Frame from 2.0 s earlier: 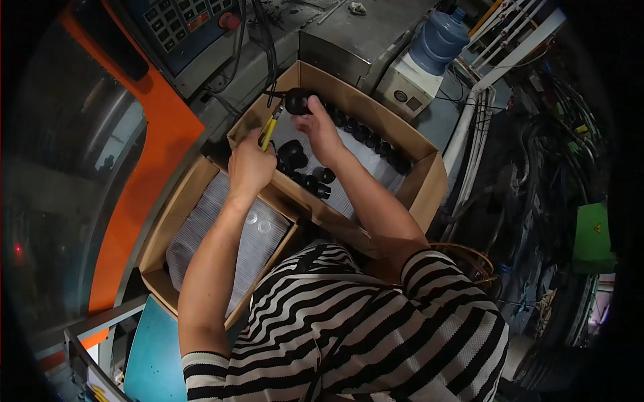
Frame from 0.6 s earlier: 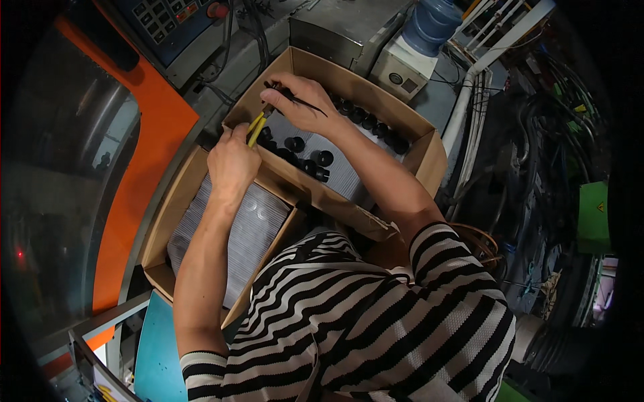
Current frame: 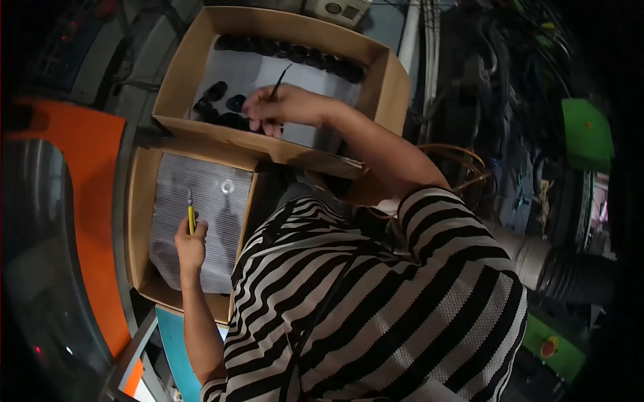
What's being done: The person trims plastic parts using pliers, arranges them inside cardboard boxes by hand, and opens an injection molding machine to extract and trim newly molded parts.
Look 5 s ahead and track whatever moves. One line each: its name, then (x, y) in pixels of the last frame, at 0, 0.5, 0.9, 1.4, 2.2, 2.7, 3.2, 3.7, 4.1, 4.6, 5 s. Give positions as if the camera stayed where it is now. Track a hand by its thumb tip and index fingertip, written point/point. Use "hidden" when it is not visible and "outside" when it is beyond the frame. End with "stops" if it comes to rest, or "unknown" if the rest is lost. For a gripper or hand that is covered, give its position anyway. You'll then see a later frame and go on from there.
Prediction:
yellow-handled cutting pliers: (191, 213) (217, 209) (183, 299) (224, 334) (218, 332) (225, 336) stops
left hand: (204, 223)/(199, 216) (230, 218)/(222, 207) (195, 288)/(187, 297) (235, 322)/(237, 332) (226, 315)/(226, 329) (239, 323)/(236, 333) (242, 328)/(244, 331) (316, 316)/(314, 314) (344, 285)/(342, 283) (313, 324)/(311, 321) (309, 348)/(306, 344)
right hand: (250, 111)/(248, 117) (370, 183)/(375, 178) unknown

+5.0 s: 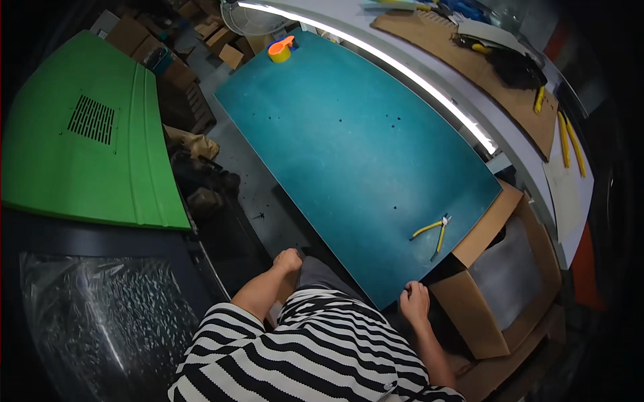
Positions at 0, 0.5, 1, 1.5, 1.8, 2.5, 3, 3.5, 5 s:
left hand: (295, 257)/(297, 253) (263, 193)/(266, 193) (241, 163)/(244, 165) (217, 136)/(218, 139) (209, 114)/(210, 118) (188, 73)/(189, 76) (179, 67)/(181, 69) (185, 48)/(186, 50) (184, 42)/(182, 44)
right hand: (407, 292)/(409, 288) (363, 272)/(365, 267) (298, 165)/(298, 162) (249, 103)/(247, 103) (234, 87)/(232, 86) (251, 71)/(251, 74) (221, 43)/(221, 44) (230, 41)/(230, 42) (200, 23)/(200, 24)

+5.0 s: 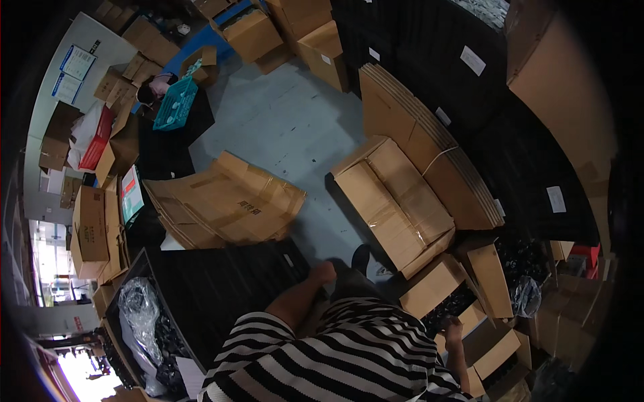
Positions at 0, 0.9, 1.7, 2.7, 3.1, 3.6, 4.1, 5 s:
left hand: (332, 270)/(329, 276) (380, 292)/(372, 290) (360, 260)/(355, 260) (366, 294)/(361, 293) (385, 297)/(379, 296) (378, 291)/(374, 290) (437, 355)/(434, 352) (419, 364)/(417, 363)
right hand: (447, 319)/(445, 319) (443, 362)/(442, 361) (443, 316)/(441, 317) (443, 344)/(441, 343) (430, 348)/(429, 349) (443, 358)/(441, 358) (453, 393)/(452, 392) outside

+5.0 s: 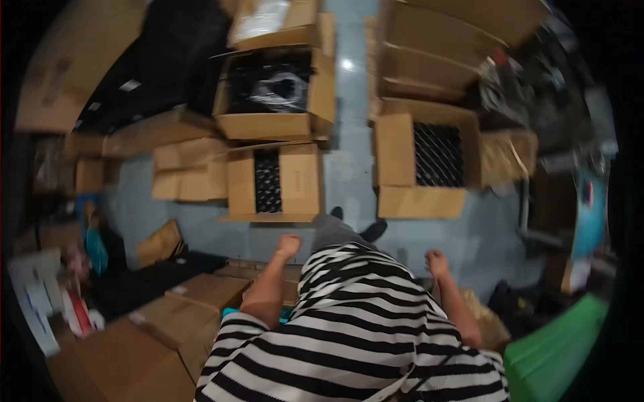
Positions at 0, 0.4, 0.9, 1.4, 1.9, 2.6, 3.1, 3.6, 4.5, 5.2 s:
left hand: (301, 237)/(302, 239) (357, 199)/(356, 199) (404, 218)/(405, 222) (534, 198)/(530, 198) (541, 238)/(538, 234) (579, 254)/(578, 250) (581, 251)/(579, 248) (588, 248)/(586, 245) (599, 241)/(597, 240) (608, 227)/(607, 224)
right hand: (428, 255)/(426, 258) (462, 248)/(461, 253) (488, 264)/(485, 265) (502, 281)/(499, 281) unknown

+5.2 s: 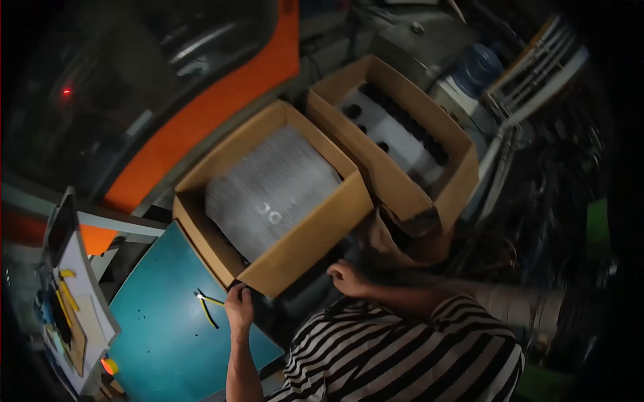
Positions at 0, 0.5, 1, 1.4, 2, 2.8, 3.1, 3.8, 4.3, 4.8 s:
white foam sheet: (272, 191) (272, 191) (275, 197) (283, 177) (257, 322) (341, 368) (318, 365) stops
left hand: (242, 290)/(239, 286) (243, 247)/(223, 248) (241, 236)/(235, 237) (316, 220)/(313, 221) (271, 352)/(257, 354) (351, 333)/(347, 335) (332, 352)/(331, 352) (297, 220)/(289, 204) (303, 209)/(296, 190) (292, 213)/(296, 195)
right hand: (332, 278)/(328, 274) (353, 237)/(350, 234) (361, 234)/(360, 231) (289, 193)/(286, 198) (299, 264)/(288, 267) (372, 218)/(369, 214) (368, 223)/(365, 217) (387, 193)/(382, 186) (367, 198)/(361, 191) (321, 199)/(311, 194)

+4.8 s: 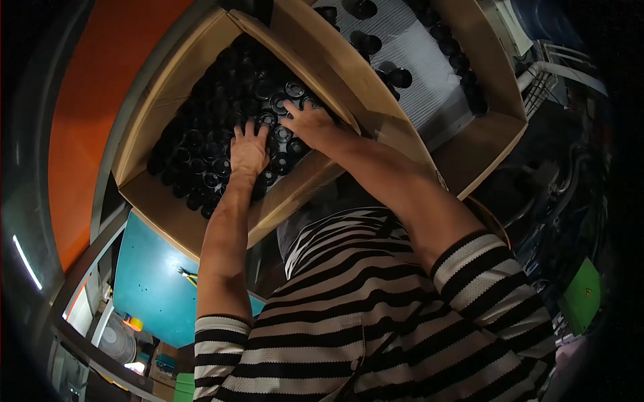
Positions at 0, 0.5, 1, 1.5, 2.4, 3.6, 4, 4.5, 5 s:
handful of black plastic parts: (250, 131) (244, 131) (177, 133) (382, 15) hidden hidden hidden hidden hidden
handful of black plastic parts: (292, 104) (292, 105) (283, 126) (417, 44) hidden hidden hidden hidden hidden
handful of black plastic parts: hidden hidden hidden hidden (234, 168) (229, 174) (223, 180) (221, 180) (210, 91)
handful of black plastic parts: hidden hidden hidden hidden (282, 151) (278, 145) (287, 150) (287, 150) (319, 130)
left hand: (261, 151)/(265, 125) (259, 146)/(261, 124) (202, 140)/(190, 119) (382, 31)/(397, 20) (255, 182)/(251, 155) (254, 178)/(254, 164) (242, 179)/(236, 166) (221, 180)/(214, 169) (209, 108)/(201, 89)
right hand: (300, 129)/(286, 121) (299, 126)/(284, 122) (314, 149)/(281, 114) (412, 60)/(415, 33) (353, 90)/(348, 81) (282, 141)/(277, 141) (297, 145)/(286, 147) (289, 146)/(280, 151) (341, 130)/(317, 126)

